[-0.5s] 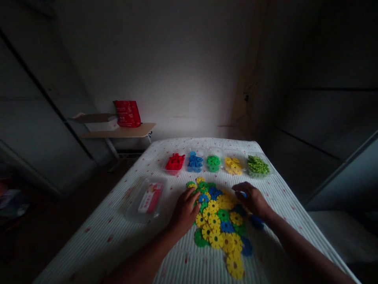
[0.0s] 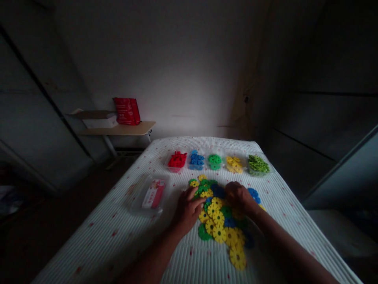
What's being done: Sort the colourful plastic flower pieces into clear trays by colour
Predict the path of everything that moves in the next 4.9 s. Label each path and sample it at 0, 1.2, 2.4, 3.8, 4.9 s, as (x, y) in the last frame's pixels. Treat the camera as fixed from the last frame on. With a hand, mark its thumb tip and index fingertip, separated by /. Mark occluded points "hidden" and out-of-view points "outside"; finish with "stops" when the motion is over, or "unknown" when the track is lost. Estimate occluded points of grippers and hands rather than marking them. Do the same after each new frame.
bunch of yellow flower pieces: hidden (236, 202) (236, 202) (237, 202) (239, 212)
left hand: (199, 205)/(206, 200) (200, 187)/(203, 184) (199, 192)/(202, 193) stops
right hand: (229, 195)/(225, 196) (252, 185)/(249, 186) (258, 193)/(252, 190) (240, 204)/(237, 202) (246, 219)/(247, 217)

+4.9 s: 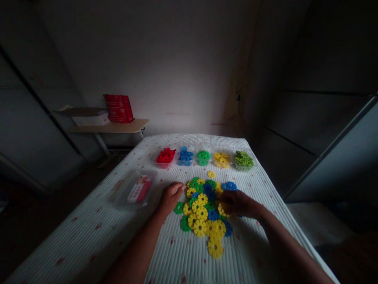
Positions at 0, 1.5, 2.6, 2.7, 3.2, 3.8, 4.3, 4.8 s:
bunch of yellow flower pieces: (221, 204) (221, 158) hidden hidden hidden hidden hidden hidden
bunch of green flower pieces: hidden hidden (176, 199) (178, 204) (179, 207) (185, 221) (183, 219) (183, 205)
green flower piece: (179, 207) (179, 207) (179, 207) (179, 207) (178, 210) (184, 221) (182, 220) (182, 206)
green flower piece: (185, 224) (185, 224) (185, 224) (185, 224) (185, 224) (183, 228) (182, 224) (183, 207)
left hand: (183, 187)/(186, 188) (182, 190)/(186, 189) (174, 205)/(176, 199) (176, 209)/(179, 203) (177, 212)/(176, 206) (183, 234)/(189, 222) (182, 229)/(181, 219) (180, 207)/(178, 201)
right hand: (226, 210)/(227, 208) (239, 182)/(238, 185) stops

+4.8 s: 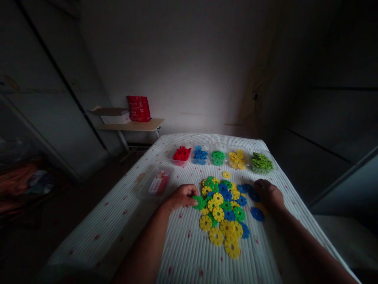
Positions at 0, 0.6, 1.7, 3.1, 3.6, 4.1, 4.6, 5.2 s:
bunch of green flower pieces: (199, 202) (213, 155) (218, 156) hidden hidden hidden hidden hidden
green flower piece: (199, 202) (214, 154) hidden hidden hidden hidden hidden hidden
green flower piece: (200, 204) (214, 155) hidden hidden hidden hidden hidden hidden
bunch of yellow flower pieces: (226, 174) (226, 174) (228, 174) (222, 203) (217, 208) (239, 156) (237, 157) hidden
left hand: (197, 203)/(195, 197) (214, 154)/(211, 151) (195, 180)/(197, 180) stops
right hand: (256, 185)/(255, 187) (256, 184)/(255, 187) (226, 174)/(228, 173) (227, 205)/(220, 201) (225, 214)/(214, 209) (238, 158)/(240, 155) (262, 182)/(260, 184) (254, 196)/(259, 195)

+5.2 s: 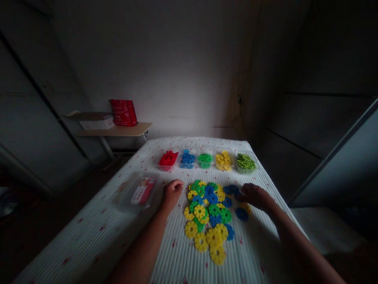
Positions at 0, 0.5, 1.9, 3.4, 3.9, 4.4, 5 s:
bunch of blue flower pieces: (240, 196) (245, 189) (230, 190) (187, 159) hidden hidden hidden
bunch of green flower pieces: hidden hidden (194, 187) (194, 186) (193, 189) (192, 187) (199, 193)
left hand: (181, 186)/(183, 186) (182, 186)/(184, 186) (181, 186)/(184, 186) (194, 188)/(195, 183) (193, 194)/(195, 186) (190, 188)/(192, 185) (199, 197)/(204, 190)
right hand: (239, 196)/(243, 195) (244, 191)/(242, 192) (231, 194)/(227, 190) (241, 184)/(239, 185) stops

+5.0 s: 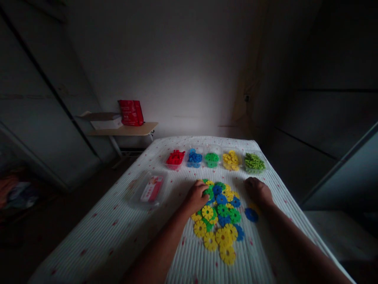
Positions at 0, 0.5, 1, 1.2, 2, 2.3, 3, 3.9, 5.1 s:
bunch of green flower pieces: (207, 192) (205, 192) (196, 210) (198, 211) (199, 209) (199, 199) (213, 159) stops
bunch of yellow flower pieces: hidden hidden hidden hidden hidden (254, 208) (254, 208) (255, 206) (221, 230)
left hand: (207, 196)/(212, 189) (205, 197)/(206, 191) (194, 213)/(200, 206) (194, 215)/(204, 207) (196, 215)/(197, 207) (196, 204)/(195, 196) (208, 163)/(207, 159) (183, 187)/(185, 186) (183, 188)/(186, 186)
right hand: (247, 184)/(245, 183) (247, 183)/(245, 184) (247, 183)/(246, 184) (247, 183)/(245, 184) (247, 183)/(245, 184) (247, 183)/(245, 184) (247, 183)/(245, 185) (263, 211)/(251, 201) (230, 241)/(217, 233)

